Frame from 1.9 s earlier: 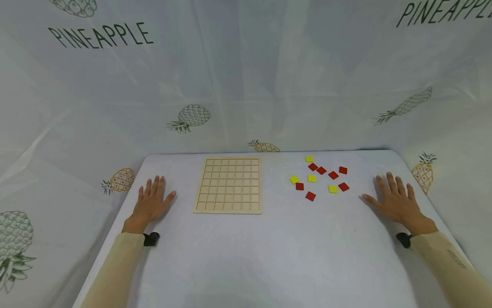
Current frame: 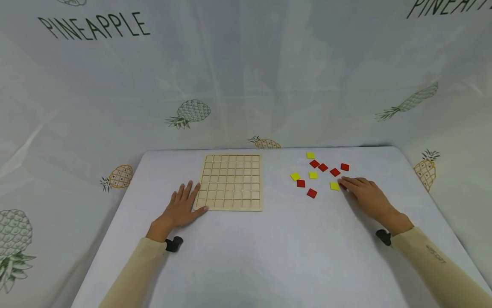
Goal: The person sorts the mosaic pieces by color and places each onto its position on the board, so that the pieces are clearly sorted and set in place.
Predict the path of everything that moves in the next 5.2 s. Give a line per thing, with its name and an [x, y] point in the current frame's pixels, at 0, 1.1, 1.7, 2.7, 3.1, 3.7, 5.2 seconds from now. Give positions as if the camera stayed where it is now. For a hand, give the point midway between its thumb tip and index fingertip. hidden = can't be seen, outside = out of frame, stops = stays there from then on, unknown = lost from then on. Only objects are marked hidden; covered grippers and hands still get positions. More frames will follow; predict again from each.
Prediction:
red square mosaic tile: hidden [341, 184] [302, 181] [236, 186] [218, 186] [206, 186] [204, 187]
right hand: [349, 190] [350, 189] [309, 185] [236, 187] [217, 187] [205, 188] [211, 198]

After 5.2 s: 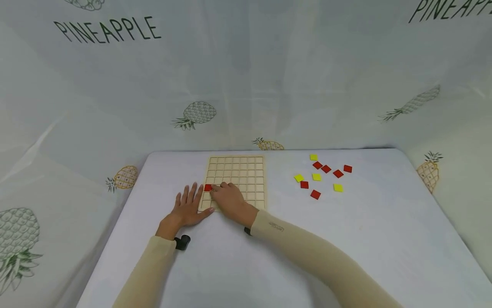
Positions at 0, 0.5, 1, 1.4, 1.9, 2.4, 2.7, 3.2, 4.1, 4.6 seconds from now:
red square mosaic tile: [315, 194] [315, 194] [315, 194] [315, 194] [313, 196] [311, 198] [305, 196] [291, 190] [242, 190] [223, 188]
right hand: [216, 198] [258, 194] [305, 195] [320, 198] [316, 200] [314, 202] [309, 200] [293, 194] [243, 192] [221, 189]

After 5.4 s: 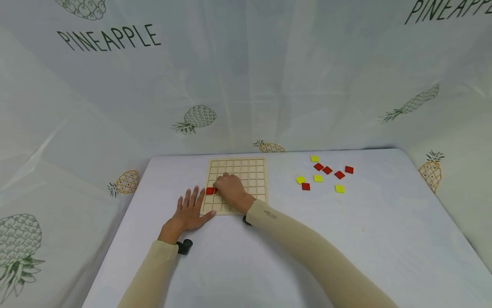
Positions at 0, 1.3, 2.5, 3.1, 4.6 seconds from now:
red square mosaic tile: [306, 187] hidden [302, 194] [281, 189] [228, 192]
right hand: [216, 192] [296, 189] [307, 198] [284, 191] [228, 193]

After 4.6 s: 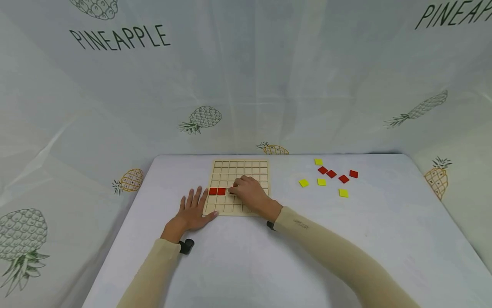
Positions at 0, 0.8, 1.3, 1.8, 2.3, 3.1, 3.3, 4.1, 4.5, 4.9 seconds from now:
right hand: [231, 194] [228, 194] [230, 195] [236, 195] [262, 186] [318, 181] [329, 181] [347, 182] stops

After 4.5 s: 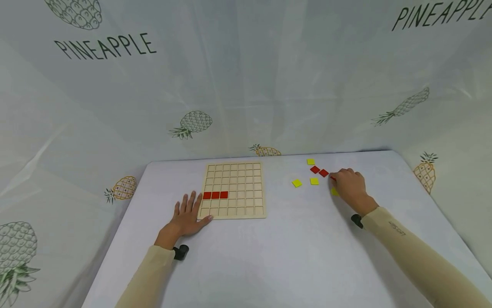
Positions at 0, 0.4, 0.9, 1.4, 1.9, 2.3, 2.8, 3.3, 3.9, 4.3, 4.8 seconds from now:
red square mosaic tile: [334, 179] [331, 179] [325, 177] [300, 177] [271, 182] [252, 186] [237, 189] [231, 194] stops
right hand: [338, 181] [339, 183] [329, 181] [303, 180] [273, 184] [253, 188] [238, 192] [232, 196] [231, 197] [231, 198] [237, 198]

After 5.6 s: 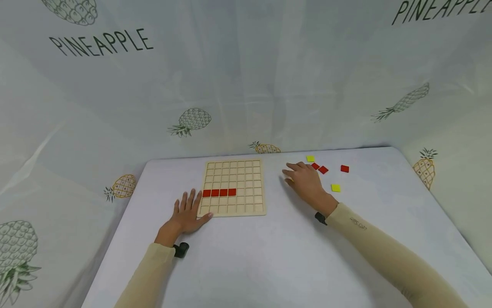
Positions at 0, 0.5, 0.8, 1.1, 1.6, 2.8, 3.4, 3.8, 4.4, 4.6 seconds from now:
red square mosaic tile: [315, 166] [314, 167] [313, 167] [313, 167] [312, 168] [296, 170] [273, 177] [257, 182] [240, 190] [239, 192]
right hand: [287, 177] [311, 173] [315, 171] [316, 171] [316, 170] [299, 171] [275, 178] [258, 185] [241, 194] [238, 195]

